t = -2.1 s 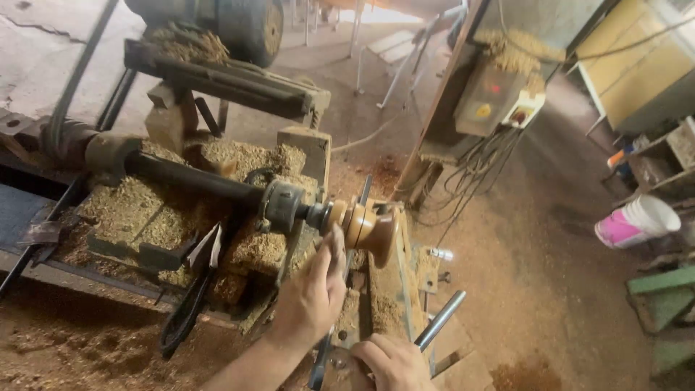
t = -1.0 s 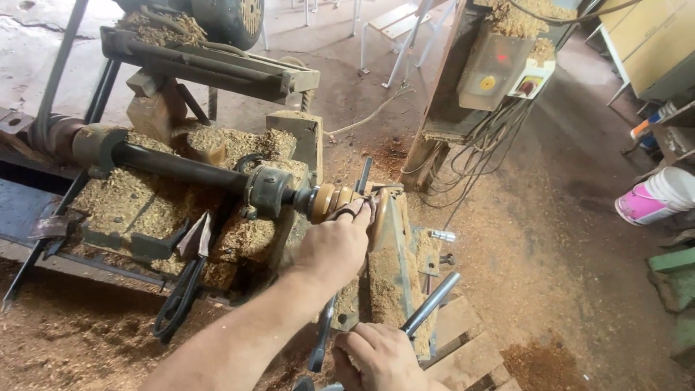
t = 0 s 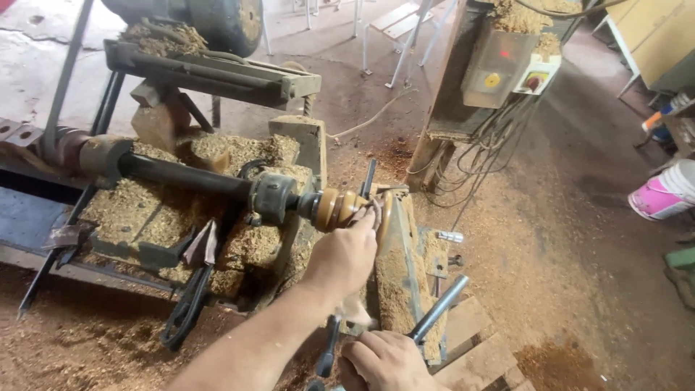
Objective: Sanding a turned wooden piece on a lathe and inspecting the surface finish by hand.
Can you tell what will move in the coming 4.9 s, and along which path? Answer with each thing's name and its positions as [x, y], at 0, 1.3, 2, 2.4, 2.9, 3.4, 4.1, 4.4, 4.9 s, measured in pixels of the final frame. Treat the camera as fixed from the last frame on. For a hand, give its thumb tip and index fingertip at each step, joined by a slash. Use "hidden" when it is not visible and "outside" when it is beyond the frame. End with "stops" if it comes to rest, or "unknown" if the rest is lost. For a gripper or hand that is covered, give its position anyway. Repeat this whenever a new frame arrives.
worn brown sandpaper strip: [371, 213] [342, 214] [338, 213] [338, 206] [325, 206] [329, 212] [364, 224] [362, 240] [358, 223]
left hand: [367, 232]/[372, 221] [337, 228]/[341, 216] [334, 232]/[337, 215] [336, 221]/[339, 208] [325, 223]/[327, 208] [327, 231]/[328, 210] [362, 240]/[368, 224] [355, 254]/[372, 235] [358, 251]/[359, 214]
right hand: [341, 347]/[351, 362] [342, 349]/[357, 362] [342, 352]/[351, 361] [340, 351]/[353, 365] [344, 349]/[346, 354] [338, 345]/[346, 359] [335, 344]/[339, 357] [331, 351]/[340, 358] [329, 344]/[331, 357]

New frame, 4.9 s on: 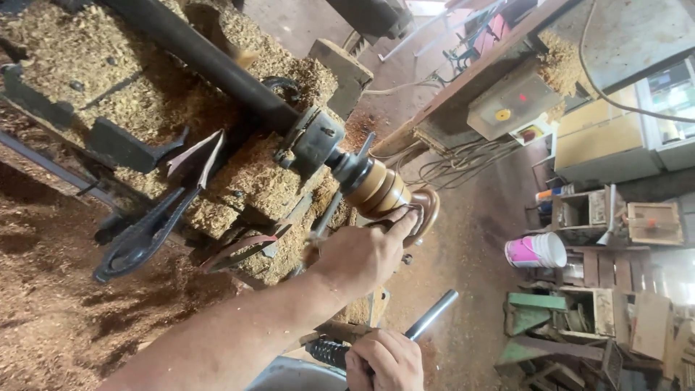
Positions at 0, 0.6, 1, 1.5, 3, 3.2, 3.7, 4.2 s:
worn brown sandpaper strip: [410, 218] [395, 251] [375, 251] [379, 240] [426, 247] [441, 231] [435, 214] [420, 283]
left hand: [398, 247]/[417, 210] [392, 252]/[410, 241] [375, 256]/[383, 248] [378, 261]/[380, 249] [426, 256]/[422, 268] [438, 244]/[434, 244] [431, 225]/[424, 235] [422, 263]/[432, 268]
right hand: [356, 342]/[356, 357] [364, 348]/[354, 360] [358, 345]/[351, 359] [361, 345]/[354, 356] [376, 359]/[382, 363] [385, 360]/[388, 360] [381, 363]/[390, 366] [395, 362]/[397, 369]

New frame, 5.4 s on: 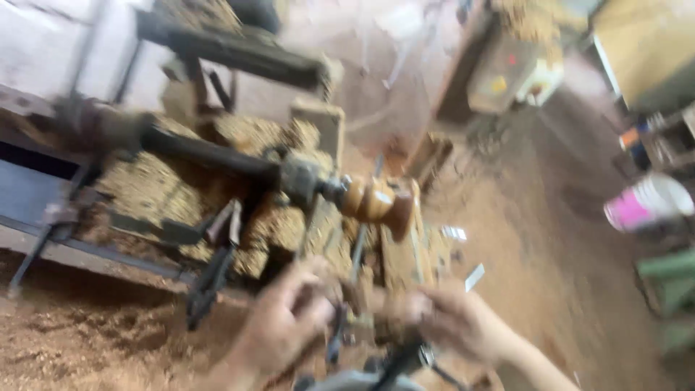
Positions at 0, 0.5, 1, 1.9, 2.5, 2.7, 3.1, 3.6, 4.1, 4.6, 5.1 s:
worn brown sandpaper strip: [353, 298] [369, 275] [384, 252] [397, 193] [399, 189] [399, 191] [386, 190] [362, 181] [392, 187] [407, 193] [407, 228]

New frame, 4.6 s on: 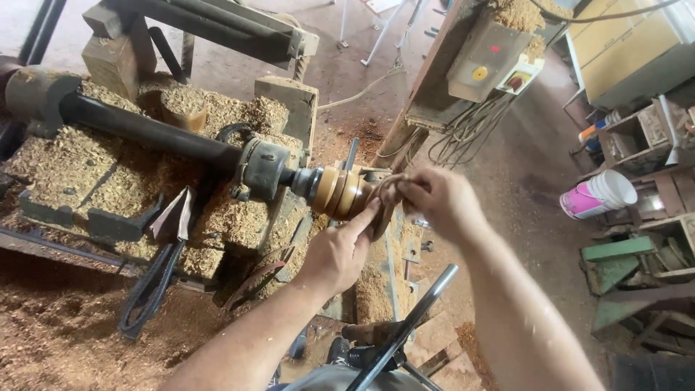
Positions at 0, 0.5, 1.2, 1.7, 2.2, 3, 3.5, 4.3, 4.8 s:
worn brown sandpaper strip: [387, 193] [384, 231] [381, 254] [385, 269] [393, 282] [401, 236] [399, 229] [400, 273] [393, 284]
left hand: [367, 232]/[377, 208] [366, 248]/[374, 229] [373, 302]/[366, 277] [383, 313]/[365, 287] [362, 334]/[364, 310] [374, 367]/[359, 335] [374, 367]/[362, 336] [378, 367]/[366, 335] [371, 366]/[362, 334]
right hand: [401, 195]/[405, 203] [391, 227]/[385, 229] [397, 236]/[389, 252] [396, 244]/[380, 242] [387, 242]/[377, 233] [413, 255]/[405, 263] [406, 244]/[392, 246] [403, 255]/[393, 252] [398, 255]/[396, 247]

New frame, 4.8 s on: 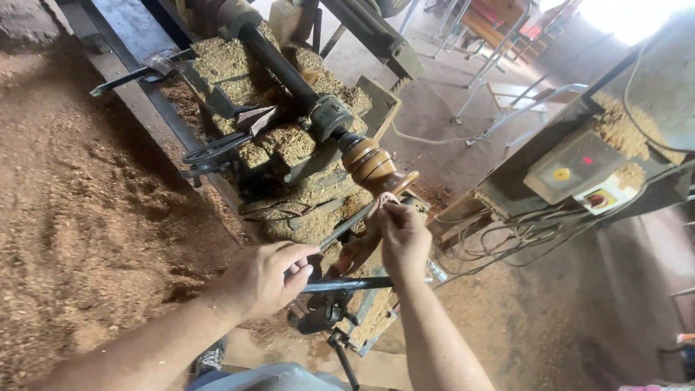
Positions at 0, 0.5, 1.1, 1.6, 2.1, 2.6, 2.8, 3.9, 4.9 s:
worn brown sandpaper strip: [365, 237] [366, 227] [347, 237] [365, 214] [383, 205] [378, 221] [389, 224] [387, 229] [390, 225]
left hand: [308, 267]/[317, 246] [307, 268]/[319, 254] [283, 297]/[308, 287] [270, 296]/[295, 285] [275, 297]/[297, 284] [286, 299]/[307, 290] stops
right hand: [382, 216]/[384, 211] [389, 204]/[394, 204] [394, 205]/[401, 205] [394, 167]/[398, 171] [402, 162]/[397, 171] [417, 184]/[417, 184] [424, 193]/[424, 190] [407, 203]/[400, 209] [417, 196]/[408, 187]

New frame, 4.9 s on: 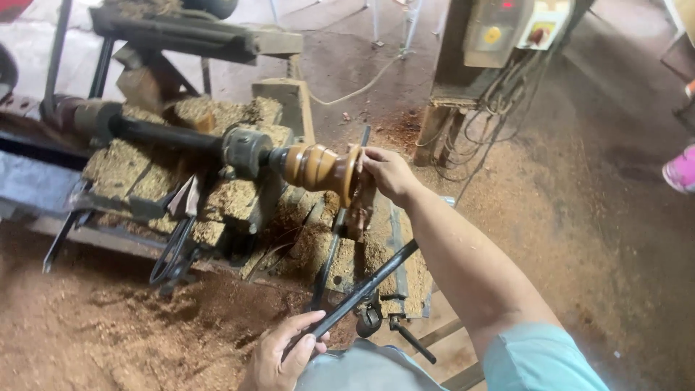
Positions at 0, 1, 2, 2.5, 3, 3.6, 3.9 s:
worn brown sandpaper strip: [361, 201] [343, 223] [320, 267] [322, 206] [328, 206] [322, 209] [330, 213]
left hand: [308, 336]/[323, 313] [304, 347]/[321, 314] [298, 257]/[308, 274] [328, 209]/[334, 216] [329, 212]/[336, 220] [327, 211]/[329, 223] [335, 218]/[339, 228]
right hand: [365, 161]/[352, 158] [346, 189]/[348, 181] [331, 261]/[327, 254] [330, 252]/[339, 260] [336, 253]/[344, 265] [331, 254]/[341, 261] [337, 255]/[342, 257]

